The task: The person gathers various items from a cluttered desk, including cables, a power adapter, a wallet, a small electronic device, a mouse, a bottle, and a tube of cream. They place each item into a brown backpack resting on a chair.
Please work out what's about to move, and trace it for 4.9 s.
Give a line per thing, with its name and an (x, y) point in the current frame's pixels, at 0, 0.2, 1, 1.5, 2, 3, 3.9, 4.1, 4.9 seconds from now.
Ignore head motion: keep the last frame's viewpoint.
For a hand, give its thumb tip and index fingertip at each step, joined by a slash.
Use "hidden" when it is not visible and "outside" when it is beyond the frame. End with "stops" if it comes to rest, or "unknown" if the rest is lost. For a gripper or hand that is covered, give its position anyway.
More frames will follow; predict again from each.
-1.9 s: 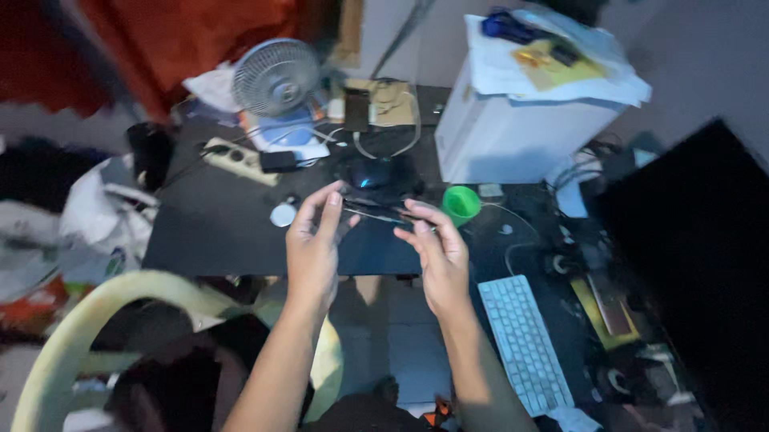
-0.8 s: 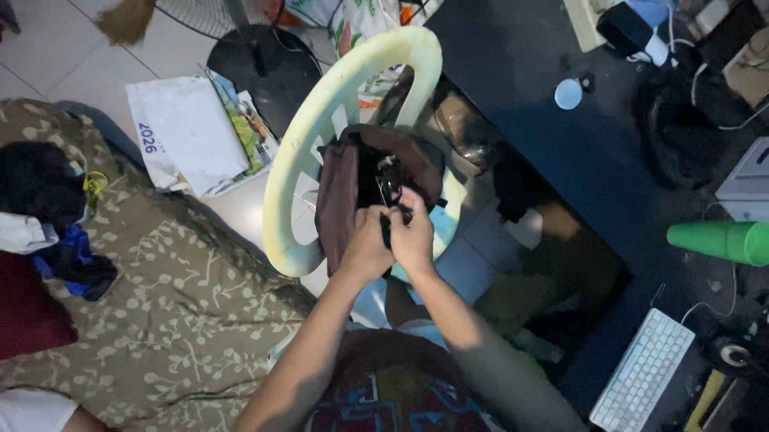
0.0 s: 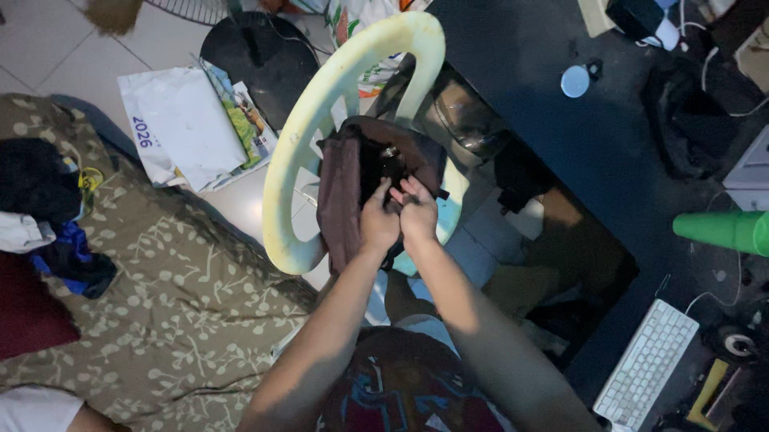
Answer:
left hand: (393, 198)/(388, 178) (405, 181)/(404, 174) (717, 407)/(709, 393) outside outside outside outside outside outside
right hand: (406, 193)/(409, 178) (417, 186)/(422, 174) (702, 407)/(702, 388) outside outside outside outside outside outside

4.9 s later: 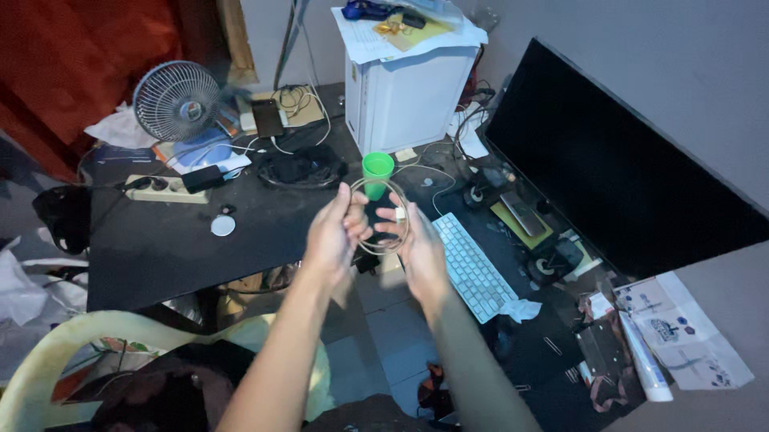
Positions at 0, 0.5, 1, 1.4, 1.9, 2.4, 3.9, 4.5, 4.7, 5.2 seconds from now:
coiled beige charging cable: (379, 216) (358, 209) (268, 307) (163, 418) (189, 400) hidden hidden hidden hidden hidden
white and blue cream tube: (643, 356) (643, 356) (643, 356) (643, 356) (643, 356) (643, 356) (643, 356) (643, 356) (646, 361) (637, 375)
left hand: (340, 185)/(363, 201) (322, 196)/(341, 194) (222, 306)/(242, 295) (123, 420)/(129, 404) (181, 411)/(176, 401) (192, 415)/(187, 401) (638, 330)/(641, 331) (697, 374)/(692, 374) (687, 375)/(680, 371) (683, 352)/(653, 326)
right hand: (413, 208)/(391, 200) (390, 207)/(376, 200) (267, 340)/(256, 332) (197, 408)/(191, 397) (165, 431)/(156, 425) (182, 424)/(179, 406) (650, 363)/(653, 356) (696, 392)/(742, 394) (696, 395)/(730, 395) (713, 411)/(741, 407)

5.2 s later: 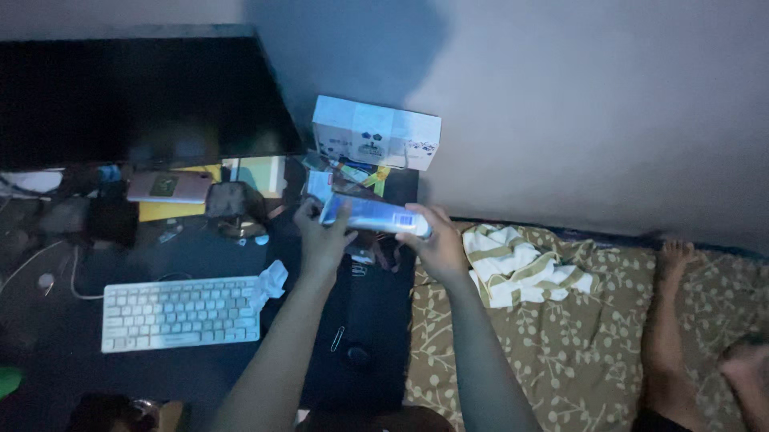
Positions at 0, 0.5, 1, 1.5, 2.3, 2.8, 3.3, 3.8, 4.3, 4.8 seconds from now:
white and blue cream tube: (375, 217) (229, 304) outside outside outside outside outside outside outside hidden
left hand: (348, 211)/(320, 202) (159, 359)/(171, 332) outside outside outside outside outside outside outside outside
right hand: (400, 238)/(411, 209) (247, 294)/(252, 253) outside outside outside outside outside outside outside outside/(284, 429)

